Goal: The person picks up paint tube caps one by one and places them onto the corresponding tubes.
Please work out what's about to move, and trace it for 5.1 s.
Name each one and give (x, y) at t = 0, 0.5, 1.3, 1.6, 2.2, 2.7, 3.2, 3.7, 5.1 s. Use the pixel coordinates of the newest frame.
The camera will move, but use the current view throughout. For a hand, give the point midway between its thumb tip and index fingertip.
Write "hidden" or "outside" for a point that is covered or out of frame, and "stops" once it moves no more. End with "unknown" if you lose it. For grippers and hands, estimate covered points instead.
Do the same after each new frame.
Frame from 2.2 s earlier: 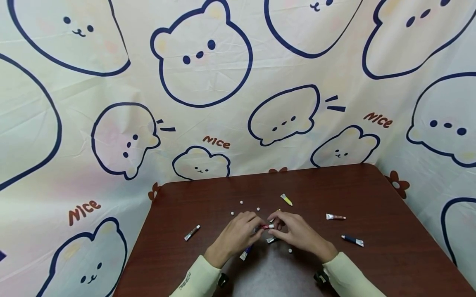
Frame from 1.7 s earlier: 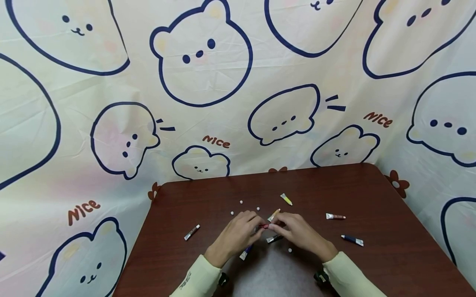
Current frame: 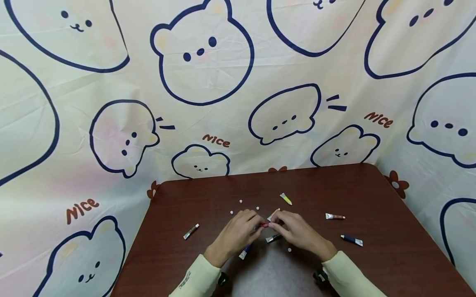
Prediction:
red paint tube: (264, 225) (265, 225) (262, 226) (260, 227) (249, 231) (233, 233) (222, 237) (214, 238) hidden
small white tube cap: (270, 224) (271, 225) (268, 225) (266, 226) (254, 230) (238, 232) (227, 235) (219, 237) (219, 235)
left hand: (259, 227) (260, 227) (257, 228) (255, 228) (243, 232) (227, 235) (215, 238) (208, 238) (223, 214)
right hand: (265, 225) (265, 225) (267, 222) (275, 218) (287, 215) (297, 212) (309, 211) (318, 211) (330, 212)

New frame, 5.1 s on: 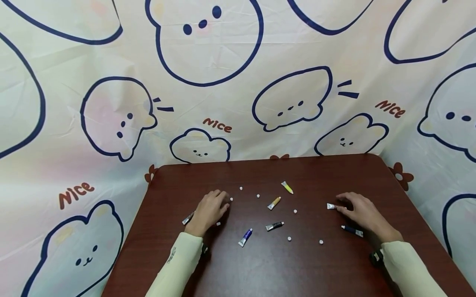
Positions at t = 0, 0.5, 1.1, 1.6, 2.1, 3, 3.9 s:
reddish-brown paint tube: (335, 206) (336, 205) (332, 204) (332, 204) (331, 210) (330, 209) (323, 206)
small white tube cap: (231, 199) (231, 199) (232, 201) (231, 202) (232, 203) (235, 203) (239, 204)
left hand: (223, 202) (228, 200) (227, 202) (227, 203) (228, 204) (231, 204) (235, 206)
right hand: (331, 203) (331, 204) (329, 204) (325, 205) (327, 206) (326, 208) (320, 208)

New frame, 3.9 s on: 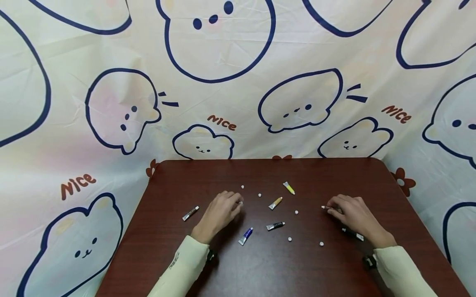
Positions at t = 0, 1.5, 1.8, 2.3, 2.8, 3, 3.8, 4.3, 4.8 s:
reddish-brown paint tube: (328, 208) (311, 209) (309, 207) (304, 208) (299, 208) (297, 209) (289, 211) (286, 212) (283, 214)
small white tube cap: (242, 203) (250, 207) (250, 205) (254, 207) (258, 208) (260, 209) (267, 212) (270, 212) (272, 213)
left hand: (237, 204) (246, 208) (246, 206) (250, 207) (254, 209) (255, 210) (262, 212) (266, 214) (267, 215)
right hand: (322, 210) (306, 211) (304, 210) (298, 210) (292, 211) (291, 212) (283, 213) (279, 215) (276, 216)

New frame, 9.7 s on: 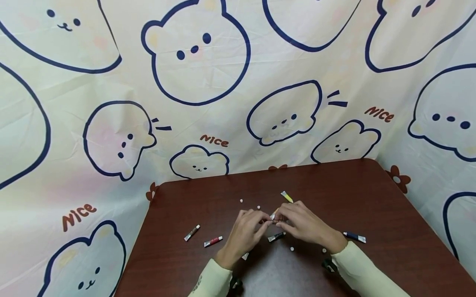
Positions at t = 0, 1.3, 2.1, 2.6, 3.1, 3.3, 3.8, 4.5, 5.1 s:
reddish-brown paint tube: (280, 221) (280, 222) (280, 222) (281, 221) (281, 220) (281, 221) (280, 221) (281, 218) (289, 214)
small white tube cap: (271, 221) (271, 222) (271, 223) (272, 221) (271, 221) (272, 221) (272, 222) (273, 219) (282, 214)
right hand: (271, 224) (272, 224) (272, 225) (271, 223) (271, 223) (271, 223) (271, 223) (274, 221) (282, 216)

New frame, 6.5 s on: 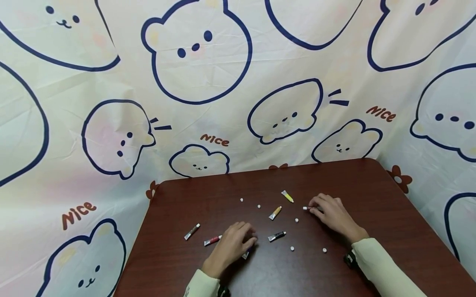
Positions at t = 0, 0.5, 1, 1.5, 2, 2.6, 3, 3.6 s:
reddish-brown paint tube: (312, 208) (318, 208) (322, 207) (322, 208) (326, 209) stops
small white tube cap: (306, 208) (311, 208) (316, 207) (316, 208) (316, 208) hidden hidden hidden
violet-blue paint tube: (246, 254) (246, 254) (246, 254) (250, 244) stops
left hand: (250, 237) (247, 239) (244, 241) (244, 246) (245, 247) (246, 248) (245, 247) (247, 243)
right hand: (305, 209) (311, 208) (315, 208) (316, 208) (315, 208) (300, 211) (291, 219) (289, 222)

